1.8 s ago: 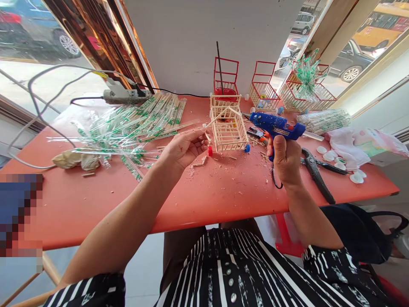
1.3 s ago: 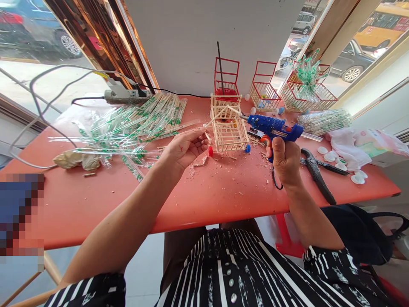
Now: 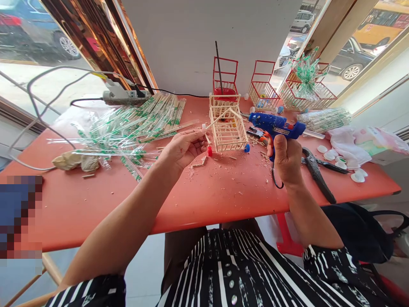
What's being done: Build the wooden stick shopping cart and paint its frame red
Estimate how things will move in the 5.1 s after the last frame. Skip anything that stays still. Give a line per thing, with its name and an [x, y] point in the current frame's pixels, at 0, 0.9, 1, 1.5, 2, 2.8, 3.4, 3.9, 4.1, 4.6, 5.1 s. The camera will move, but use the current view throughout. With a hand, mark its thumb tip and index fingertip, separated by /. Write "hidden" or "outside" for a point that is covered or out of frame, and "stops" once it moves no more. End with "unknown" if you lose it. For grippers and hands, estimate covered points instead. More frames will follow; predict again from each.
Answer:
blue hot glue gun: [277, 126] [279, 127] [294, 120] [278, 125] stops
right hand: [277, 132]/[267, 153] [284, 135]/[266, 152] [298, 131]/[273, 147] [282, 132]/[265, 153] [283, 132]/[267, 151] [285, 131]/[267, 149] [284, 130]/[270, 149] [282, 131]/[267, 150] stops

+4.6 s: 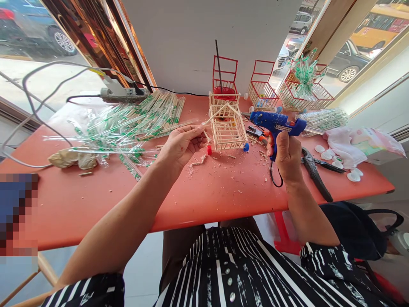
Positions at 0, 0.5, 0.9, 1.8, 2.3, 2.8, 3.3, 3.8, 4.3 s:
blue hot glue gun: [277, 124] [276, 124] [277, 124] [277, 125] [274, 126] [276, 126] [278, 124] [278, 124] [285, 116]
right hand: [281, 129]/[266, 147] [280, 129]/[267, 150] [280, 130]/[268, 150] [281, 129]/[269, 151] [277, 130]/[268, 153] [278, 130]/[267, 151] [284, 127]/[271, 148] [294, 122]/[271, 147] [302, 112]/[280, 142]

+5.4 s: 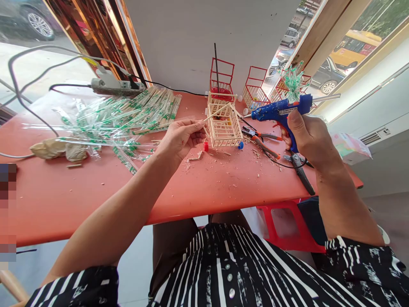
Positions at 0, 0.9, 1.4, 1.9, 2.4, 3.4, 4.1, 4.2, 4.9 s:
blue hot glue gun: [282, 112] [283, 121] [280, 135] [269, 140] [264, 135] stops
U-shaped wooden stick handle: [217, 112] [218, 104] [206, 93] [189, 72] [198, 83] [225, 67] [224, 73] stops
left hand: [211, 122]/[205, 126] [207, 122]/[208, 123] [198, 112]/[195, 112] [183, 103]/[179, 99] [190, 99]/[186, 103] [212, 68]/[208, 66] [216, 71]/[209, 77] [215, 71]/[208, 78] [215, 74]/[208, 80]
right hand: [284, 108]/[287, 139] [277, 138]/[279, 122] [279, 144]/[283, 133] [271, 147]/[273, 139] [285, 129]/[281, 126] unknown

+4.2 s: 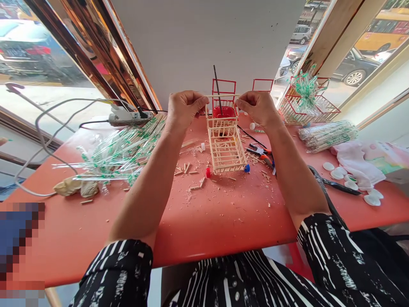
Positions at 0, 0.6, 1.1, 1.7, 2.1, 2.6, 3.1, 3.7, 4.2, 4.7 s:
left hand: [212, 95]/[205, 103] [212, 98]/[206, 105] [212, 98]/[204, 105] [213, 99]/[205, 105] [214, 97]/[206, 105] [212, 104]/[203, 106] [207, 113]/[204, 112] stops

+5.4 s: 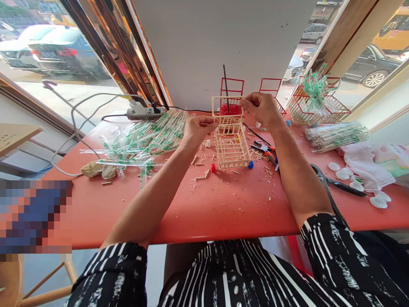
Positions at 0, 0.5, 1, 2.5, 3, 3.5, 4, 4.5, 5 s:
left hand: [221, 125]/[216, 124] [214, 111]/[210, 110] [219, 107]/[214, 110] [219, 117]/[215, 115] [217, 118]/[216, 116] [215, 120]/[217, 116] [215, 120]/[217, 116] [236, 117]/[239, 119] [240, 116]/[242, 118]

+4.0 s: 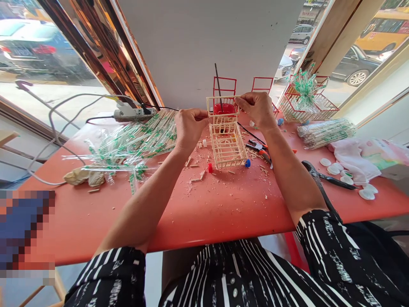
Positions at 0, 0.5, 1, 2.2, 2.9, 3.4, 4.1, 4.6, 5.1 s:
left hand: [209, 120]/[210, 115] [230, 117]/[233, 118] [233, 116]/[236, 117] [232, 111]/[236, 116] [231, 113]/[234, 114] [231, 113]/[234, 116] [234, 112]/[236, 114] [233, 111]/[232, 121] [226, 101]/[225, 102]

